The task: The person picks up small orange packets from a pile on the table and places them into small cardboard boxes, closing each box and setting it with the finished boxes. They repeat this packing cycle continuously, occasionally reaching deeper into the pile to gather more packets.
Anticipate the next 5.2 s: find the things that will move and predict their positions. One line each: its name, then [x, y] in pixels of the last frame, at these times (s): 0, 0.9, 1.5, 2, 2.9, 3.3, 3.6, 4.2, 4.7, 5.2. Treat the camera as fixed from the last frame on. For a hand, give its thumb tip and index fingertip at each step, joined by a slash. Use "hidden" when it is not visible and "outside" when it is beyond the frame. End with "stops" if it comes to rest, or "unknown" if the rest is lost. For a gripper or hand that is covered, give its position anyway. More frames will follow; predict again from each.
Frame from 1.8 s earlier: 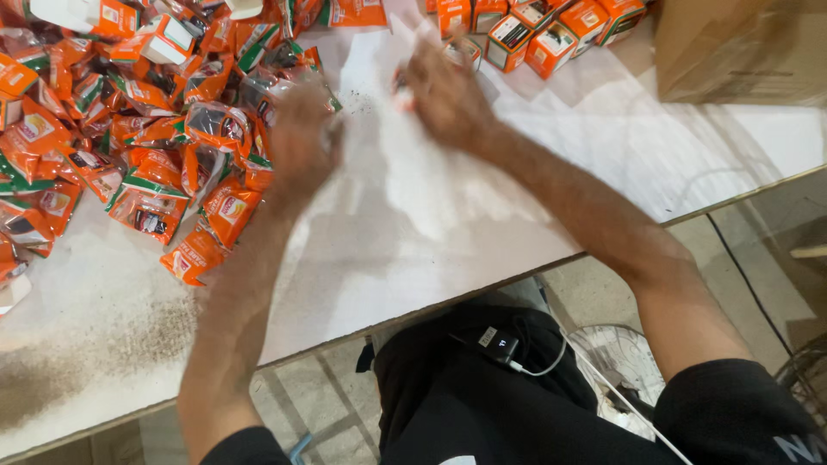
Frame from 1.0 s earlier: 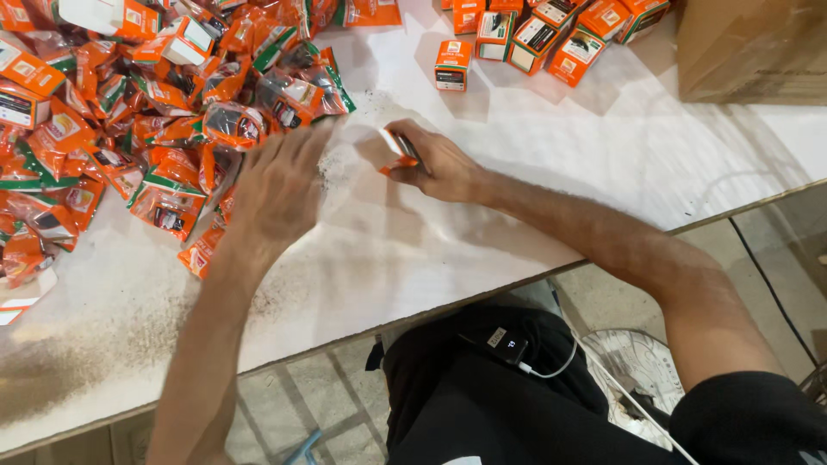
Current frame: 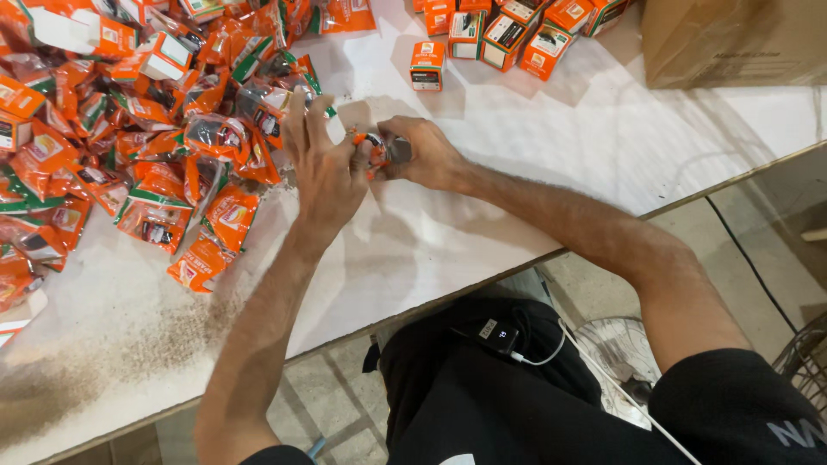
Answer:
small orange cardboard box: [385, 151] [368, 152] [376, 151] [378, 150] hidden hidden hidden hidden hidden hidden
small orange cardboard box: hidden hidden hidden hidden [316, 110] [377, 147] [374, 153] stops
orange and green plastic packet: [260, 159] [260, 159] [260, 159] [260, 159] hidden hidden hidden [319, 165] [369, 151] [365, 144]
left hand: [367, 148]/[360, 136] [342, 142]/[352, 143] [371, 162]/[368, 139] [377, 171]/[374, 158] [269, 113]/[298, 108] [257, 183]/[256, 133] [288, 173]/[279, 159] [319, 179]/[310, 163] [371, 172]/[369, 150] [369, 145]/[362, 149]
right hand: [378, 181]/[382, 139] [386, 170]/[370, 138] [387, 169]/[387, 133] [383, 171]/[383, 134] [372, 161]/[367, 82] [382, 174]/[371, 133] [377, 187]/[365, 121] [387, 182]/[380, 145] [383, 180]/[376, 133] [387, 173]/[382, 121]

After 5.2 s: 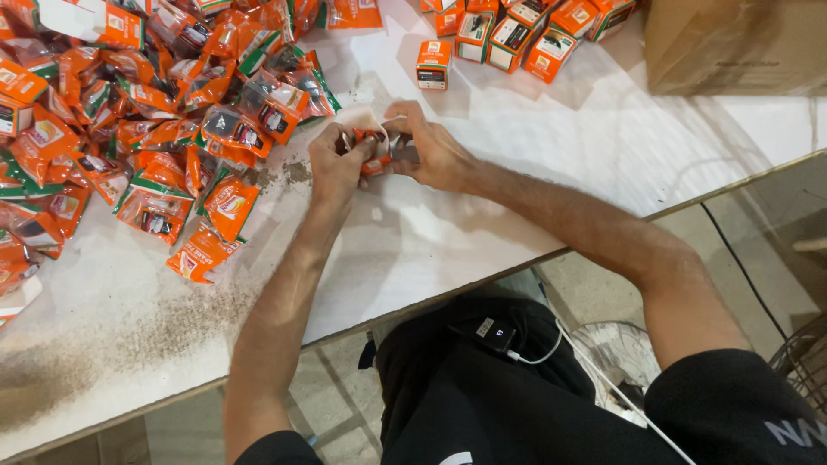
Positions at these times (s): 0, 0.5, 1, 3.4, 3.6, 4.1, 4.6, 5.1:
small orange cardboard box: hidden hidden hidden [388, 11] [389, 90] [407, 151] [404, 152] [401, 156]
orange and green plastic packet: [273, 107] [273, 107] [273, 107] [273, 107] [284, 99] [380, 146] [387, 142] hidden
orange and green plastic packet: [351, 13] [351, 13] [351, 13] [342, 30] [346, 46] stops
left hand: [372, 142]/[365, 146] [348, 136]/[362, 137] [365, 141]/[372, 124] [318, 132]/[296, 100] [292, 112]/[271, 84] [374, 159]/[363, 137] [380, 152]/[376, 141] [390, 153]/[389, 137]
right hand: [389, 170]/[386, 118] [405, 164]/[368, 128] [393, 169]/[386, 139] [397, 35]/[403, 1] [395, 111]/[390, 58] [393, 176]/[396, 146] [391, 176]/[383, 131] [393, 177]/[384, 135]

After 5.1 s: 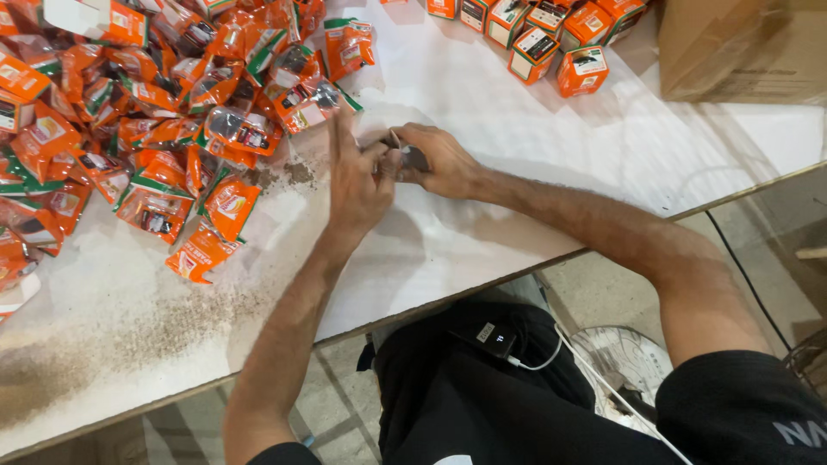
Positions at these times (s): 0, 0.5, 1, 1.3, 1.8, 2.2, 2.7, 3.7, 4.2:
small orange cardboard box: [404, 159] [389, 163] [384, 168] [386, 163] [391, 162] [391, 145] [456, 20] stops
small orange cardboard box: hidden hidden hidden hidden hidden hidden hidden [435, 76] [408, 116]
orange and green plastic packet: [349, 48] [349, 48] [349, 48] [349, 48] [349, 48] [349, 48] [349, 48] [339, 34] [309, 29]
left hand: [393, 156]/[392, 140] [378, 143]/[368, 123] [371, 154]/[371, 152] [381, 172]/[383, 148] [385, 175]/[385, 164] [384, 162]/[380, 137] [369, 21]/outside [354, 47]/[345, 17] [323, 45]/[305, 6]
right hand: [396, 180]/[388, 138] [393, 181]/[389, 129] [401, 184]/[387, 159] [394, 182]/[395, 145] [392, 186]/[388, 139] [402, 152]/[381, 128] [429, 91]/[423, 74] [447, 40]/[420, 72] [408, 143]/[399, 116]

